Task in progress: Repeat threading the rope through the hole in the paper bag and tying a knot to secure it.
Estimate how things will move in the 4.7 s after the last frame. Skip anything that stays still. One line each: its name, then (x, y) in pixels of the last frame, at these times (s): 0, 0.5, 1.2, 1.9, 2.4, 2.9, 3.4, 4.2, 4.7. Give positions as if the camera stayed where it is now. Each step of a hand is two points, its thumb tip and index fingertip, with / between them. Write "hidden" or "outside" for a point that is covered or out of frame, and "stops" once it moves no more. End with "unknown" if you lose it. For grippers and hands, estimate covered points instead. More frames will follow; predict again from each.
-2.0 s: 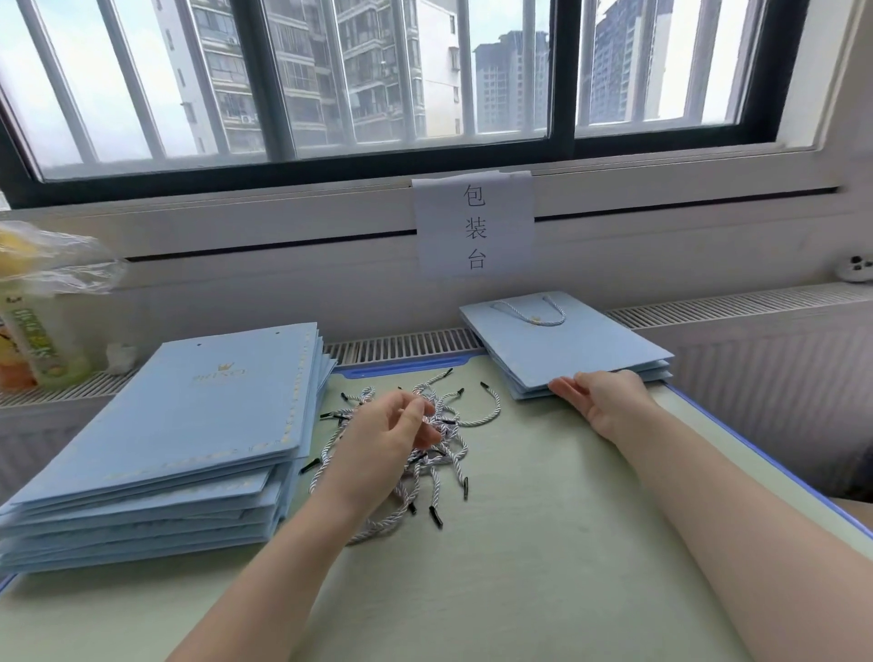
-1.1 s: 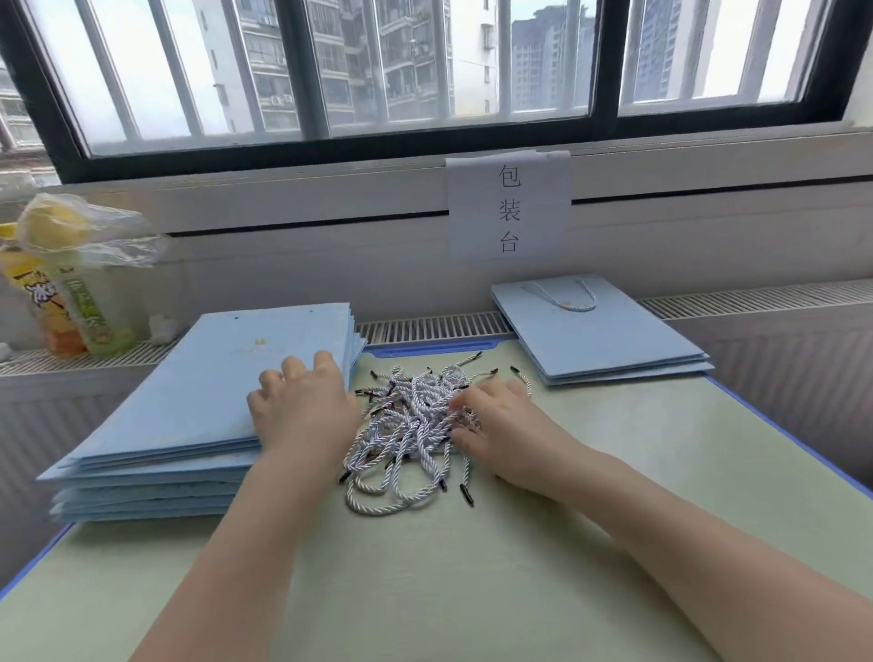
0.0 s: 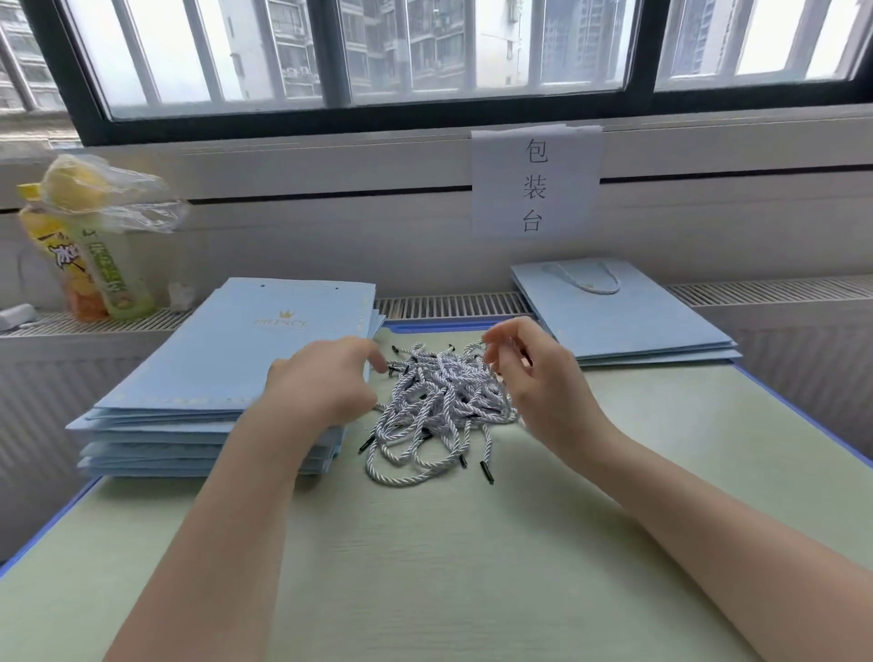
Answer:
light blue paper gift bag: (245, 344) (243, 346) (418, 340) (498, 329) (574, 431) (577, 475) (597, 509) (589, 508) (583, 507)
twisted silver rope with black tips: (491, 362) (493, 372) (552, 368) (611, 337) (607, 250) (539, 268) (512, 329) (501, 361) (492, 376)
left hand: (355, 384)/(391, 359) (362, 384)/(388, 362) (555, 387)/(548, 400) (397, 283)/(390, 268) (446, 382)/(466, 318) (470, 340)/(450, 314) (468, 368)/(478, 362) (462, 354)/(446, 377) (453, 365)/(433, 375)
right hand: (501, 342)/(482, 342) (481, 361)/(467, 343) (539, 313)/(532, 357) (588, 290)/(575, 303) (617, 225)/(608, 220) (487, 265)/(471, 255) (506, 315)/(484, 320) (475, 361)/(470, 359) (467, 376)/(464, 376)

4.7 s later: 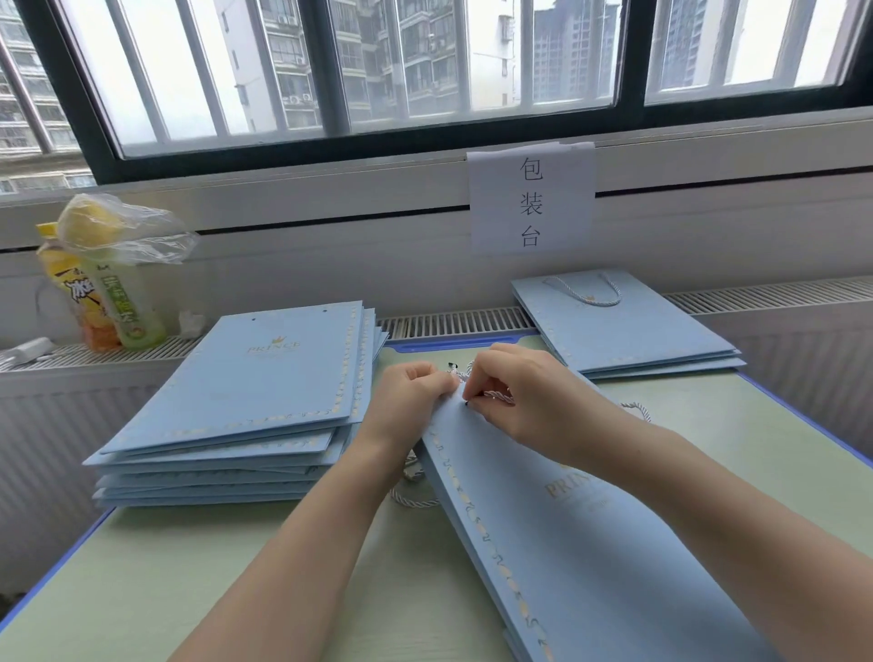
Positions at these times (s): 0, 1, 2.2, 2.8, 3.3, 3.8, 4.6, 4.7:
twisted silver rope with black tips: (494, 394) (492, 387) (489, 379) (500, 370) (507, 336) (524, 333) (577, 328) (585, 336)
left hand: (455, 384)/(435, 395) (464, 375)/(439, 398) (471, 378)/(445, 403) (456, 403)/(465, 397) (458, 389)/(493, 385) (417, 389)/(453, 388) (447, 331)/(466, 342) (458, 345)/(479, 357)
right hand: (469, 395)/(466, 395) (455, 403)/(471, 385) (502, 333)/(495, 342) (502, 312)/(507, 311) (519, 328)/(506, 322) (575, 294)/(554, 335) (681, 248)/(623, 266) (685, 242)/(623, 259)

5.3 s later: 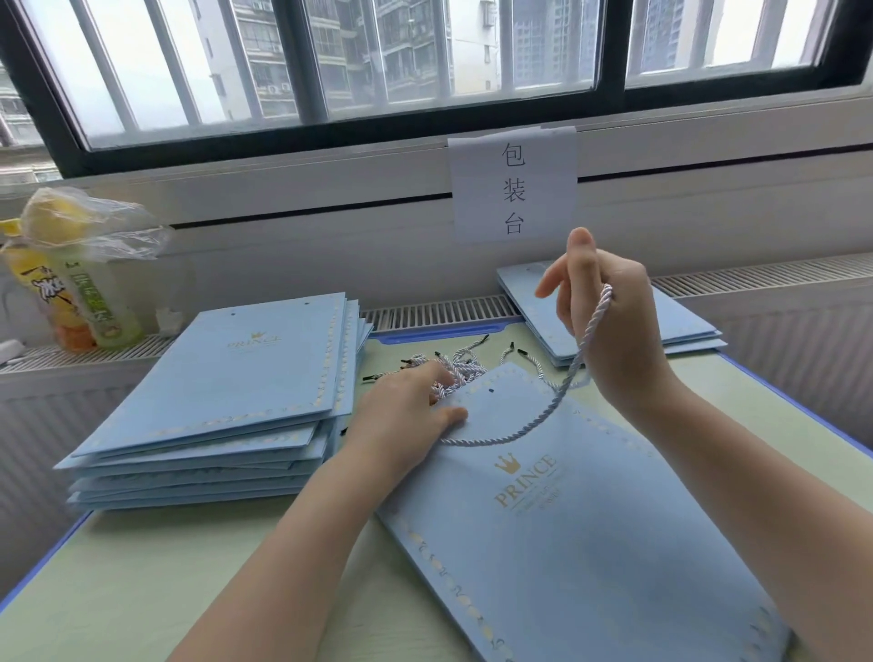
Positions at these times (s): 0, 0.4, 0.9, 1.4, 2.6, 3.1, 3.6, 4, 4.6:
light blue paper gift bag: (566, 521) (566, 523) (567, 520) (567, 520) (567, 520) (570, 523) (570, 538) (568, 541) (549, 540)
twisted silver rope with black tips: (562, 392) (580, 412) (580, 400) (499, 305) (547, 400) (538, 410) (537, 419) (507, 442) (481, 455)
twisted silver rope with black tips: hidden hidden hidden (578, 405) (687, 406) stops
left hand: (466, 400)/(454, 374) (460, 397)/(449, 379) (480, 372)/(477, 365) (434, 310)/(463, 331) (537, 429)/(544, 449) (466, 395)/(454, 386) (467, 402)/(449, 394) (481, 390)/(466, 393) (443, 397)/(446, 409)
right hand: (582, 231)/(546, 300) (595, 225)/(547, 271) (600, 204)/(529, 279) (549, 285)/(567, 303) (537, 291)/(518, 289) (570, 268)/(560, 274) (535, 303)/(535, 309) (478, 389)/(474, 393) (457, 404)/(457, 405)

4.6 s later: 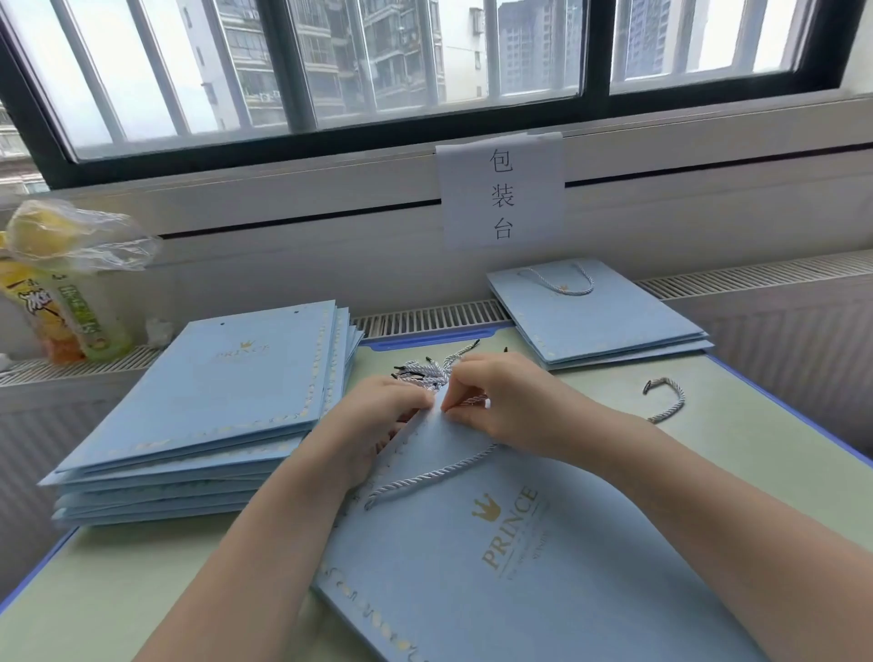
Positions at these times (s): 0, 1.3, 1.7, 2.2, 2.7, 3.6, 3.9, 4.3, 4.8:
light blue paper gift bag: (539, 546) (548, 547) (551, 546) (566, 538) (556, 539) (540, 531) (537, 531) (536, 539) (557, 525)
twisted silver rope with black tips: (471, 461) (480, 463) (497, 472) (519, 425) (516, 454) (492, 455) (489, 457) (492, 465) (509, 447)
left hand: (432, 404)/(435, 416) (440, 386)/(439, 399) (443, 394)/(452, 385) (468, 407)/(461, 405) (445, 420)/(449, 419) (428, 379)/(444, 407) (437, 419)/(462, 419) (436, 433)/(451, 440) (436, 374)/(449, 409)
right hand: (446, 410)/(446, 412) (446, 396)/(442, 398) (451, 400)/(449, 400) (522, 299)/(498, 296) (477, 369)/(470, 375) (455, 382)/(448, 386) (448, 383)/(442, 389) (443, 391)/(436, 390) (485, 333)/(466, 338)

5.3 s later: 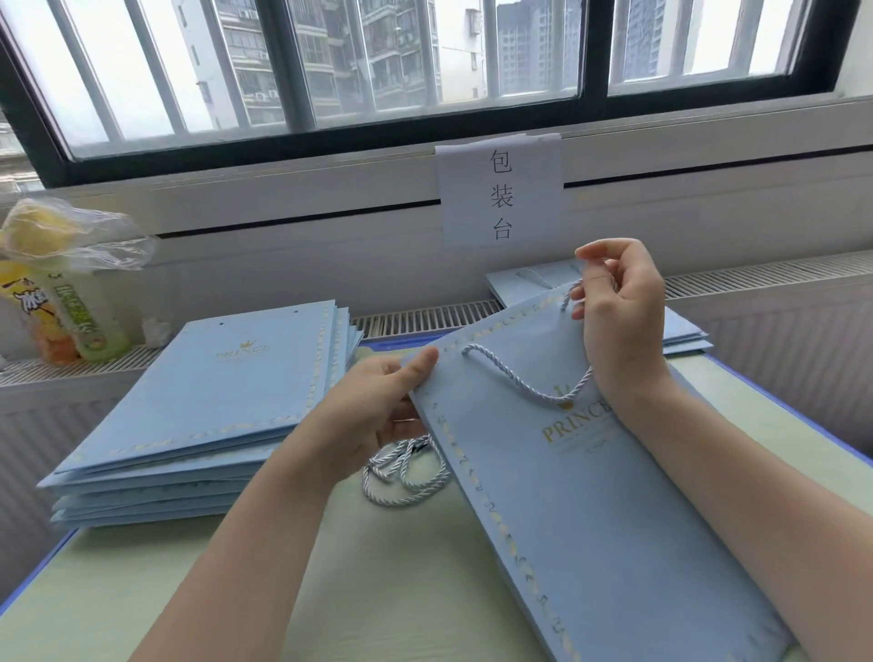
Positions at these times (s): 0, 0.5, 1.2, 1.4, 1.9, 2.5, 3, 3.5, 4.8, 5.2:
light blue paper gift bag: (600, 478) (514, 425) (440, 345) (432, 329) (499, 212) (462, 354) (464, 428) (471, 442) (561, 525) (556, 527)
twisted silver rope with black tips: (552, 399) (510, 364) (417, 348) (420, 335) hidden hidden hidden hidden hidden hidden
twisted silver rope with black tips: (675, 403) (675, 403) (675, 403) (675, 403) (675, 403) (667, 385) (664, 377) (665, 377) (463, 343) (466, 349)
left hand: (439, 352)/(449, 378) (362, 329)/(362, 342) (304, 310)/(304, 344) (315, 297)/(316, 324) (396, 314)/(421, 311) (320, 302)/(349, 303) (351, 325)/(365, 320) (361, 329)/(377, 328) (425, 394)/(420, 392) (481, 376)/(471, 356)
right hand: (595, 258)/(582, 253) (508, 314)/(498, 311) (417, 420)/(417, 336) (446, 408)/(431, 331) (561, 257)/(553, 240) (527, 303)/(516, 305) (566, 361)/(552, 352) (577, 384)/(564, 391) (476, 335)/(476, 347) (475, 343)/(471, 350)

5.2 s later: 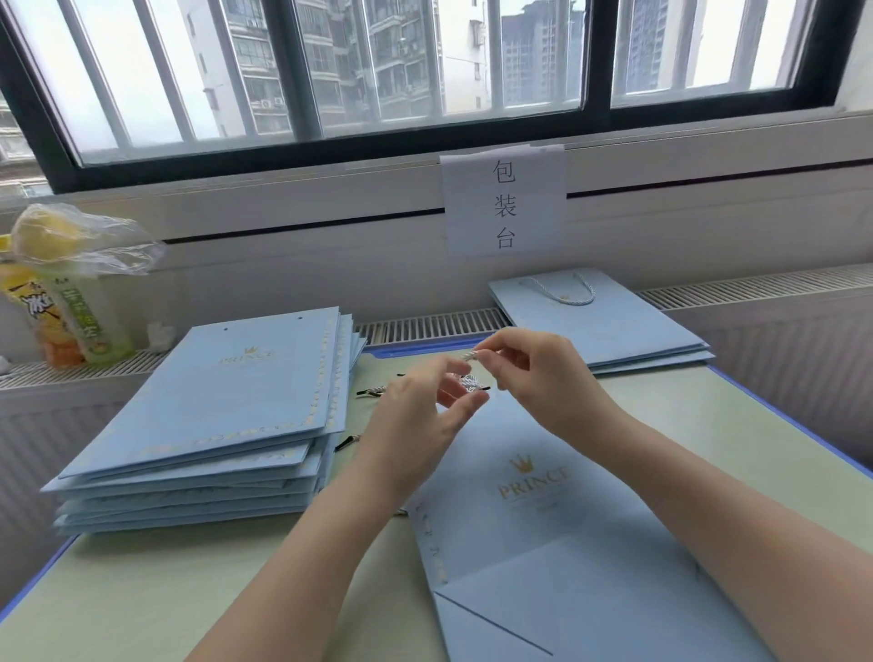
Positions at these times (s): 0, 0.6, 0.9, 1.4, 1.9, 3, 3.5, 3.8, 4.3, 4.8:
twisted silver rope with black tips: (471, 359) (446, 376) (467, 359) (500, 380) (499, 381) (599, 401) (582, 397) (581, 395) (579, 406) (571, 400)
left hand: (484, 385)/(475, 366) (423, 348)/(430, 352) (419, 374)/(431, 370) (455, 381)/(458, 386) (456, 383)/(461, 380) (443, 385)/(439, 377) (437, 379)/(445, 378) (429, 382)/(444, 377) stops
right hand: (478, 353)/(474, 360) (461, 384)/(460, 394) (488, 349)/(483, 359) (454, 367)/(452, 368) (461, 378)/(462, 380) (471, 378)/(463, 384) (453, 384)/(448, 384) (447, 385)/(445, 385) (444, 387)/(444, 389) (442, 393)/(444, 395)

